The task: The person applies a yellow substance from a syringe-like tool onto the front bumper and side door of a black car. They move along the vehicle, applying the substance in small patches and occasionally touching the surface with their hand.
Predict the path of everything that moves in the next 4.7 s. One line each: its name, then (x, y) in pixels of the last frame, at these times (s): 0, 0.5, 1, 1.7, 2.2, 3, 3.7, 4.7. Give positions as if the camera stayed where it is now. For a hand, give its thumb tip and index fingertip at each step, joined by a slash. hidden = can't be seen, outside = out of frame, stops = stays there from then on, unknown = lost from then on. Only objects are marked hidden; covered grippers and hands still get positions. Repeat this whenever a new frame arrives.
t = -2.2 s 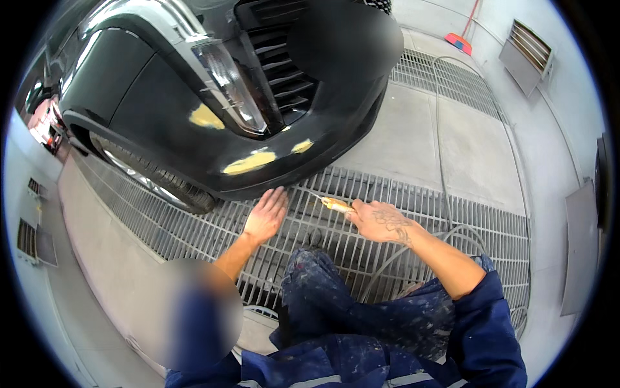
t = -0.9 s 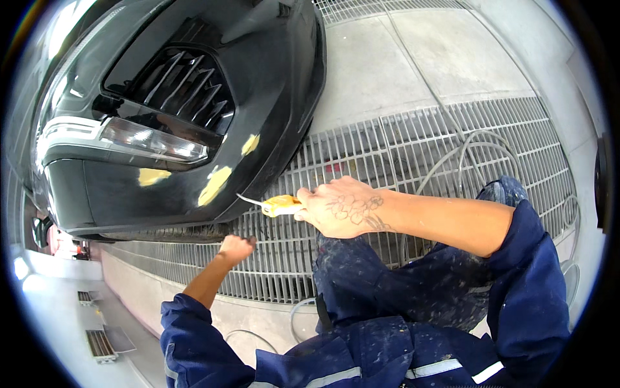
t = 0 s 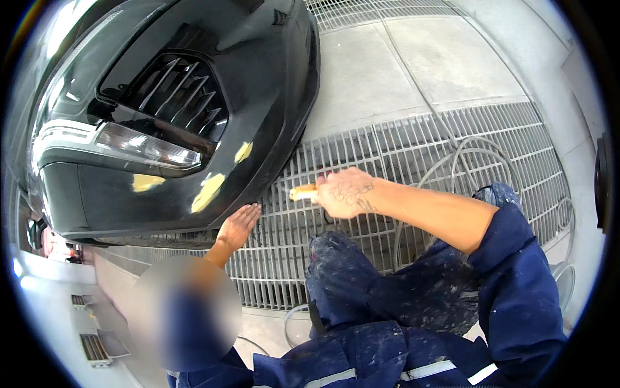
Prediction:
yellow air blow gun: (305, 192) (277, 213) (256, 219) (275, 213) (275, 195) (278, 204) (248, 215) (41, 71)
grey air hose: (433, 170) (423, 175) (423, 178) (429, 170) (442, 171) (446, 173) (385, 262) (92, 266)
left hand: (249, 229)/(259, 210) (250, 228)/(257, 208) (242, 236)/(248, 215) (242, 240)/(248, 219) (238, 215)/(240, 191) (186, 196)/(163, 179) (120, 195)/(96, 179) (194, 260)/(226, 245)
right hand: (318, 204)/(327, 193) (291, 219)/(307, 210) (265, 227)/(279, 219) (284, 218)/(298, 209) (289, 203)/(310, 197) (291, 209)/(313, 203) (268, 227)/(290, 214) unknown

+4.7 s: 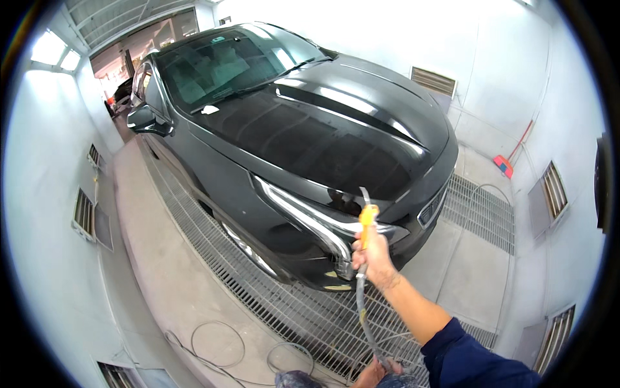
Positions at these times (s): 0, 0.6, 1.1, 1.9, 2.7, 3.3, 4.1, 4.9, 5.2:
yellow air blow gun: (367, 219) (204, 192) (163, 145) (141, 146) (143, 117) (139, 107) (140, 107) (136, 99) (137, 94)
grey air hose: (364, 325) (166, 278) (134, 200) (112, 176) (122, 147) (116, 130) (121, 125) (120, 118) (122, 113)
left hand: (361, 325)/(357, 321) (151, 338)/(156, 347) (113, 251)/(114, 261) (94, 191)/(94, 197) (112, 163)/(112, 167) (106, 138)/(108, 140) (117, 129)/(118, 131) (118, 123)/(119, 125) (118, 119)/(119, 121)
right hand: (378, 219)/(361, 234) (199, 197)/(197, 200) (161, 143)/(161, 147) (140, 145)/(140, 148) (143, 116)/(142, 118) (140, 107)/(139, 107) (141, 105)/(141, 106) (137, 98)/(136, 99) (137, 94)/(137, 95)

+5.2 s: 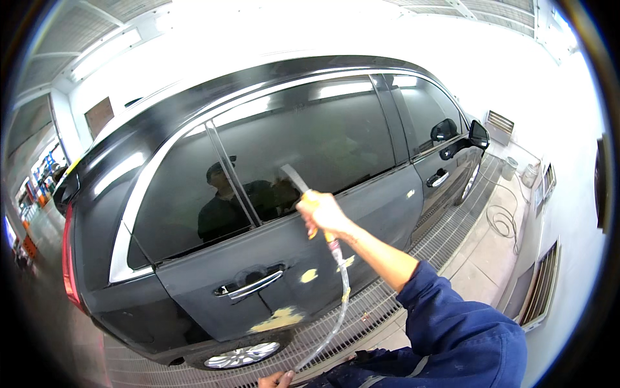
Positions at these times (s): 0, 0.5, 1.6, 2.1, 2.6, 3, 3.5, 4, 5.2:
yellow air blow gun: (310, 202) (320, 174) (366, 90) (193, 74) (139, 92) (140, 100) (101, 116) (162, 278) (222, 315)
grey air hose: (342, 312) (289, 297) (372, 234) (316, 254) (224, 260) (196, 254) (153, 243) (180, 305) (268, 385)
yellow masking tape roll: (73, 166) (73, 166) (73, 166) (76, 165) (79, 164) (67, 151) (84, 163) (76, 161) (76, 161)
left hand: (291, 380)/(291, 385) (237, 375)/(235, 383) (363, 349)/(361, 351) (267, 340)/(263, 329) (77, 165)/(76, 159) (71, 159)/(70, 157) (79, 168)/(78, 165) (67, 184)/(63, 173) (193, 319)/(188, 306)
right hand: (300, 204)/(304, 210) (309, 168)/(314, 172) (345, 87)/(346, 91) (172, 78)/(177, 83) (134, 97)/(137, 102) (133, 104)/(136, 108) (103, 127)/(109, 124) (160, 275)/(169, 274) (214, 319)/(222, 322)

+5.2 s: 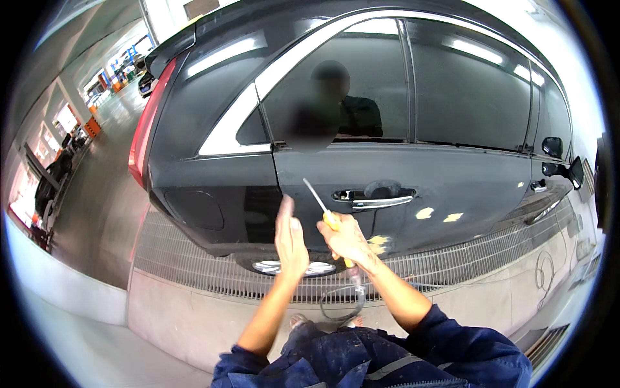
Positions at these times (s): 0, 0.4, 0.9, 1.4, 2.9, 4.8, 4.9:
yellow air blow gun: (332, 223) (346, 246) (345, 252) (367, 251) (442, 207) (411, 277) (410, 277)
grey air hose: (345, 316) (343, 326) (326, 325) (336, 332) (442, 304) (407, 323) (405, 324)
left hand: (298, 219)/(293, 202) (296, 198)/(284, 172) (312, 201)/(300, 173) (315, 245)/(319, 223) (352, 197)/(351, 198) (235, 293)/(215, 260) (236, 293)/(216, 260)
right hand: (321, 225)/(326, 231) (331, 247)/(337, 253) (328, 253)/(332, 258) (356, 252)/(358, 255) (443, 221)/(447, 225) (398, 279)/(398, 278) (398, 279)/(397, 278)

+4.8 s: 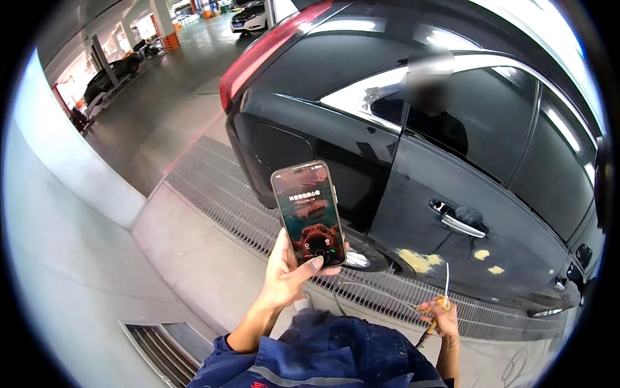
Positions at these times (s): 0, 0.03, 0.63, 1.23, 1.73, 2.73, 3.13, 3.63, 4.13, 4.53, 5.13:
yellow air blow gun: (443, 305) (442, 304) (441, 302) (439, 289) (431, 296) (447, 291) (445, 287) (434, 286) (438, 282) (439, 286) (460, 291)
grey air hose: (418, 345) (417, 346) (409, 345) (406, 348) (405, 353) (406, 352) (405, 348) (401, 349) (403, 349) (406, 352) (399, 352)
smartphone: (309, 216) (309, 215) (317, 216) (328, 216) (332, 219) (353, 237) (350, 237) (349, 241) (349, 252) (343, 254) hidden
left hand: (326, 259)/(310, 215) (327, 259)/(312, 215) (309, 254)/(316, 218) (326, 265)/(329, 223) (311, 237)/(330, 221) (351, 267)/(356, 236) (342, 289)/(353, 236) (328, 293)/(350, 236) (312, 244)/(366, 243) (304, 241)/(359, 238) (298, 305)/(295, 300)
right hand: (433, 302)/(432, 301) (432, 302)/(431, 301) (433, 298)/(431, 297) (432, 289)/(428, 290) (425, 297)/(420, 299) (439, 293)/(435, 296) (438, 288)/(434, 291) (428, 288)/(426, 287) (429, 284)/(427, 285) (433, 288)/(431, 289) (453, 289)/(449, 295)

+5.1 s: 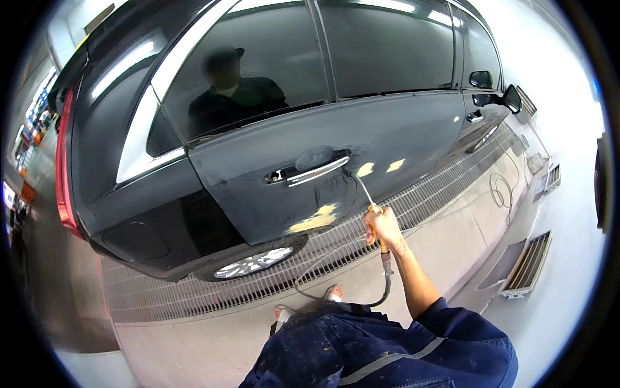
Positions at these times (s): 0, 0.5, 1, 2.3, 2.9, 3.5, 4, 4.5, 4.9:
yellow air blow gun: (375, 215) (382, 184) (382, 166) (368, 179) (384, 185) (394, 189) (373, 181) (377, 164) (356, 153)
grey air hose: (373, 304) (391, 282) (407, 265) (402, 249) (395, 249) (397, 258) (390, 241) (388, 232) (374, 209)
left hand: (273, 330)/(267, 327) (272, 323)/(268, 322) (315, 193)/(314, 169) (294, 211)/(282, 200) (291, 178)/(296, 192) (273, 180)/(289, 196) (274, 275)/(274, 283) (270, 301)/(270, 306) (300, 232)/(308, 226)
right hand: (367, 219)/(368, 226) (377, 191)/(382, 198) (381, 176)/(386, 181) (372, 186)/(380, 192) (386, 193)/(391, 200) (391, 197)/(398, 207) (377, 187)/(381, 190) (382, 170)/(391, 174) (362, 158)/(376, 167)

